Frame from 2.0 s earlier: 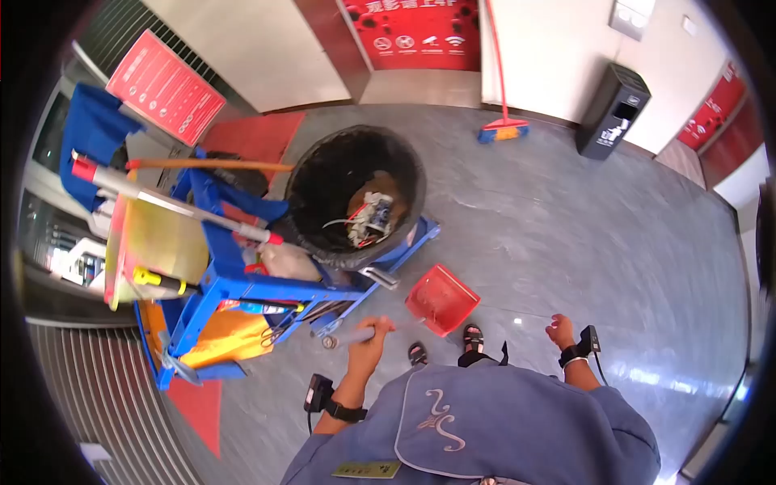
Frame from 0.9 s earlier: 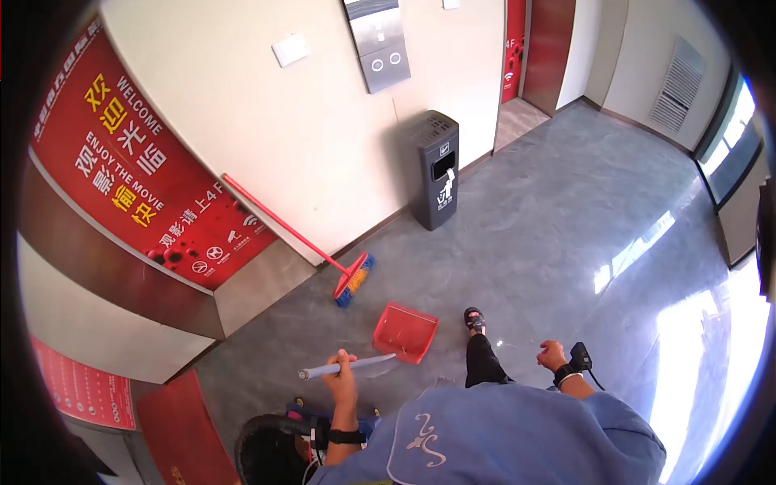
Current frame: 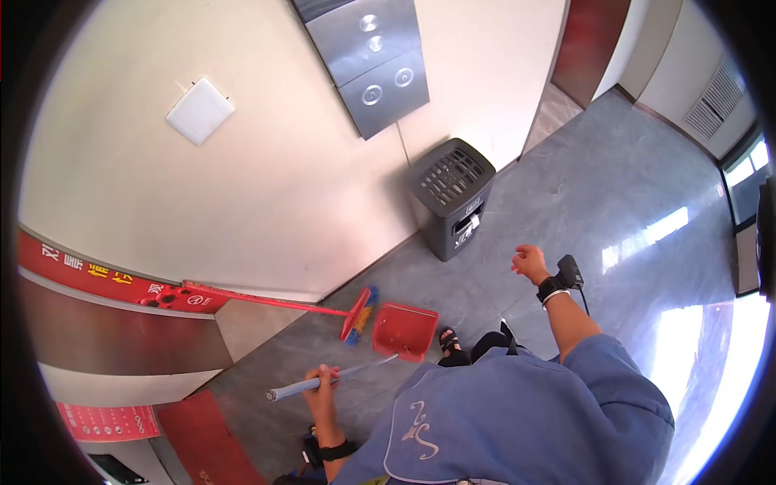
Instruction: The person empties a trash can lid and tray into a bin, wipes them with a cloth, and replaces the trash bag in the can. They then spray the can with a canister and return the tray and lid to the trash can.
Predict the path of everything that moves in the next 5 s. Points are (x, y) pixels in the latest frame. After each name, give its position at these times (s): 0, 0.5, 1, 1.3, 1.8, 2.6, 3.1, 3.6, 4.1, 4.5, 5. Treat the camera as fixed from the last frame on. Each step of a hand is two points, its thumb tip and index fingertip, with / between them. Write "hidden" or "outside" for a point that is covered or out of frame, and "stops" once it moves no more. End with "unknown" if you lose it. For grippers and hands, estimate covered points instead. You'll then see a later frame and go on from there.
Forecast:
red dustpan with long gray handle: (404, 332) (415, 289) (407, 273) (407, 273) (407, 273) (407, 273) (407, 273) (407, 273) (407, 273) (407, 273) hidden
black slotted trash can lid: (452, 177) (452, 177) (448, 180) (448, 179) (441, 167) (401, 301) (399, 333) (409, 352) (400, 387) outside outside
rectangular metal tray: hidden hidden hidden hidden hidden (450, 177) (459, 177) (455, 171) (436, 211) (350, 381) outside
left hand: (324, 367)/(330, 373) (345, 266)/(339, 262) (340, 212)/(319, 215) (410, 192)/(414, 200) (418, 172)/(411, 172) (394, 316)/(379, 316) (407, 354)/(398, 359) (424, 368)/(417, 374) (419, 412)/(414, 415) outside outside
right hand: (513, 258)/(514, 251) (489, 184)/(501, 177) (471, 156)/(475, 158) (469, 149)/(467, 147) (475, 142)/(473, 139) (478, 158)/(479, 160) (480, 161)/(485, 162) (475, 158)/(477, 158) (455, 187)/(454, 186) (352, 345)/(349, 342) (275, 477)/(269, 481)

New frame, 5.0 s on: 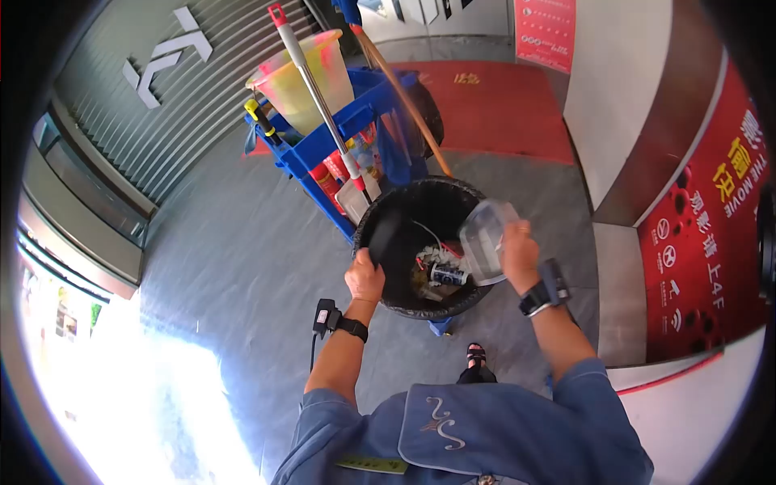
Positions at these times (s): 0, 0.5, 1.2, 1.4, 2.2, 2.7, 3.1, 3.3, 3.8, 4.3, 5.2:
black slotted trash can lid: (383, 236) (390, 216) (399, 209) (408, 199) (411, 193) (390, 193) (369, 221) (368, 221) (381, 232) (387, 232) (359, 243)
rectangular metal tray: (489, 241) (459, 201) (436, 183) (438, 189) (435, 193) (443, 188) (466, 198) (462, 208) (454, 204) (443, 210) (488, 219)
left hand: (376, 264)/(366, 251) (386, 240)/(378, 224) (383, 235)/(380, 213) (388, 229)/(383, 207) (389, 219)/(385, 198) (367, 220)/(363, 199) (359, 241)/(352, 226) (357, 233)/(348, 222) (357, 239)/(349, 237) (367, 236)/(361, 234) (341, 247)/(336, 243)
right hand: (511, 246)/(509, 235) (477, 210)/(476, 202) (462, 191)/(458, 185) (465, 197)/(461, 190) (463, 202)/(461, 193) (471, 198)/(468, 191) (478, 214)/(476, 207) (499, 213)/(497, 207) (492, 220)/(492, 212) (473, 219)/(472, 212) (513, 247)/(514, 240)

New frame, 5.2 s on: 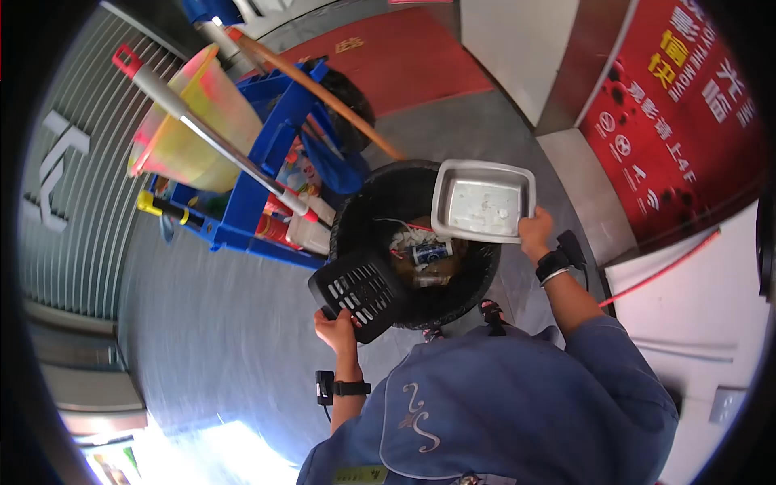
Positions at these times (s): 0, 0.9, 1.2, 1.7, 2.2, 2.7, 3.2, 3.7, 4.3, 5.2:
black slotted trash can lid: (360, 293) (488, 309) (594, 360) (625, 358) (641, 379) (641, 397) (619, 399) (629, 403) (647, 411) (622, 414)
rectangular metal tray: (484, 201) (630, 356) (642, 421) (636, 467) (673, 455) (679, 427) (678, 424) (670, 427) (667, 423) (661, 416)
left hand: (344, 309)/(335, 307) (451, 354)/(451, 331) (571, 374)/(570, 366) (601, 367)/(613, 357) (629, 395)/(631, 388) (642, 406)/(639, 407) (620, 414)/(614, 412) (629, 416)/(625, 415) (643, 427)/(641, 424) (607, 439)/(601, 431)
right hand: (524, 221)/(521, 212) (622, 383)/(629, 375) (626, 445)/(630, 442) outside (660, 475)/(662, 475) (669, 444)/(672, 443) (670, 442)/(672, 440) (663, 445)/(667, 439) (663, 442)/(663, 443) (657, 428)/(659, 426)

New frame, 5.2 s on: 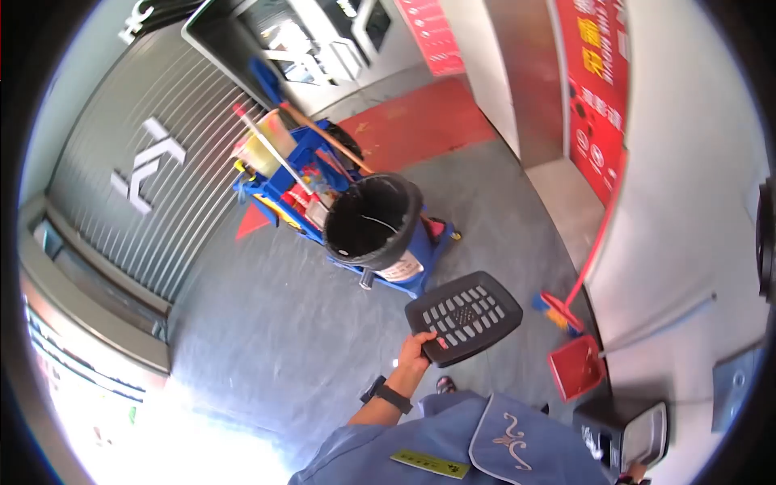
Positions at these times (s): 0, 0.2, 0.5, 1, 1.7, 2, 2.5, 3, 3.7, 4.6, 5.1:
black slotted trash can lid: (463, 318) (410, 302) (333, 287) (302, 276) (286, 257) (288, 232) (291, 203) (298, 195) (293, 190) (277, 179) (279, 171)
rectangular metal tray: (644, 438) (654, 422) hidden hidden hidden hidden hidden hidden hidden hidden hidden
blue cleaning cloth: hidden hidden (319, 169) (319, 169) (322, 165) (293, 129) (286, 207) (276, 197) (292, 172) (314, 188) (304, 178)
left hand: (436, 335)/(434, 327) (383, 321)/(379, 316) (315, 307)/(315, 304) (287, 297)/(287, 296) (276, 267)/(279, 269) (277, 243)/(276, 245) (281, 217)/(278, 214) (284, 212)/(284, 205) (288, 197)/(286, 194) (266, 194)/(265, 189) (266, 189)/(262, 183)
right hand: (637, 454)/(640, 453) (636, 395)/(636, 402) (517, 243)/(524, 255) (317, 147)/(322, 150) (313, 156)/(317, 157) (302, 121)/(298, 125) (281, 208)/(283, 207) (279, 192)/(281, 191) (273, 186)/(274, 183) (312, 168)/(317, 175) (307, 162)/(305, 165)

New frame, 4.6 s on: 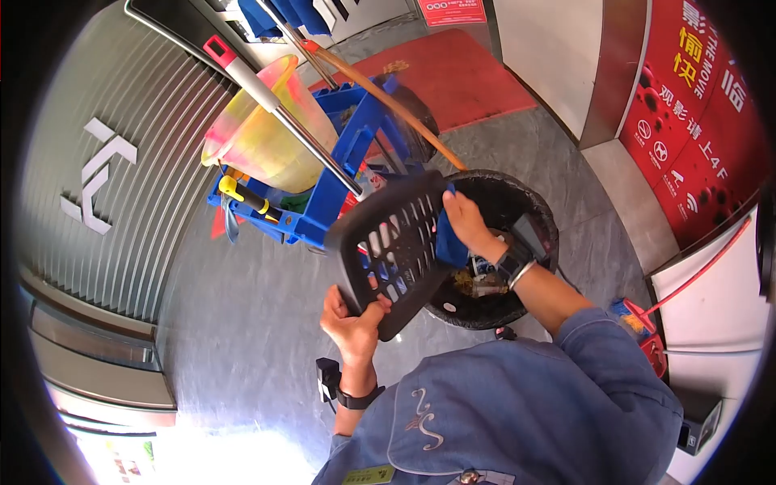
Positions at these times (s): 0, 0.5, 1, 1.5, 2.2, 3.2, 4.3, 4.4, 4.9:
black slotted trash can lid: (394, 252) (382, 219) (401, 225) (384, 192) (434, 203) (447, 223) (472, 240) (475, 240) (485, 237)
blue cleaning cloth: (450, 239) (444, 229) (459, 210) (427, 273) (439, 223) (473, 193) (480, 279) (481, 278) (492, 262)
left hand: (374, 299)/(364, 285) (374, 289)/(349, 268) (377, 299)/(370, 256) (397, 271)/(375, 233) (420, 284)/(410, 242) (417, 290)/(419, 262) (424, 291)/(421, 268) (427, 291)/(423, 268) (436, 288)/(432, 262)
right hand: (444, 196)/(447, 209) (450, 189)/(435, 191) (447, 187)/(452, 193) (437, 234)/(426, 234) (440, 251)/(423, 234) (514, 177)/(506, 171) (502, 234)/(494, 223) (503, 233)/(496, 222) (514, 220)/(506, 207)

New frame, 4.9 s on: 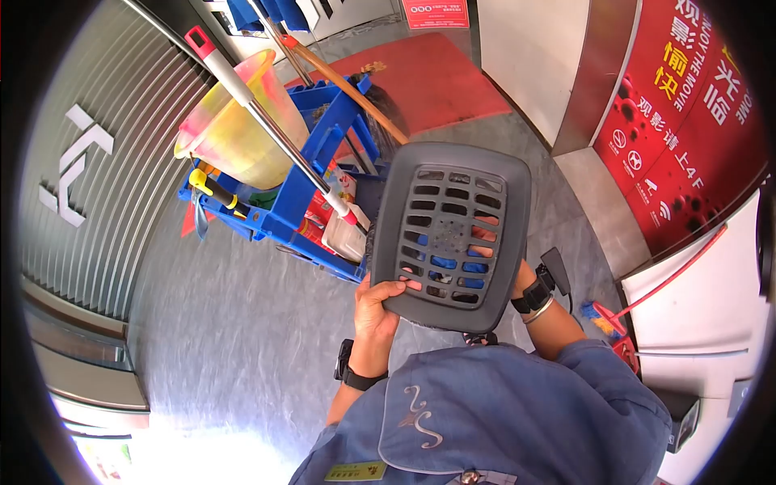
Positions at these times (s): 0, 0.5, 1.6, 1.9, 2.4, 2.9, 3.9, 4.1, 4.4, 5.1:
black slotted trash can lid: (450, 236) (440, 231) (397, 221) (408, 222) (406, 227) (421, 235) (409, 231) (414, 236) (401, 237) (392, 238)
blue cleaning cloth: (455, 261) (463, 225) (482, 282) (456, 198) (444, 275) (458, 228) (378, 288) (413, 286) (447, 199) (449, 203)
left hand: (399, 287)/(396, 261) (392, 284)/(391, 260) (367, 285)/(361, 262) (377, 288)/(365, 264) (378, 292)/(364, 270) (387, 303)/(379, 269) (384, 309)/(367, 273) (378, 313)/(366, 279) (376, 315)/(367, 274) (375, 321)/(360, 290)
right hand: (479, 220)/(472, 208) (477, 215)/(471, 203) (481, 251)/(473, 240) (462, 206)/(462, 176) (451, 285)/(450, 274) (462, 245)/(462, 231) (403, 311)/(380, 303) (441, 308)/(426, 301) (463, 209)/(455, 199) (444, 186)/(462, 168)

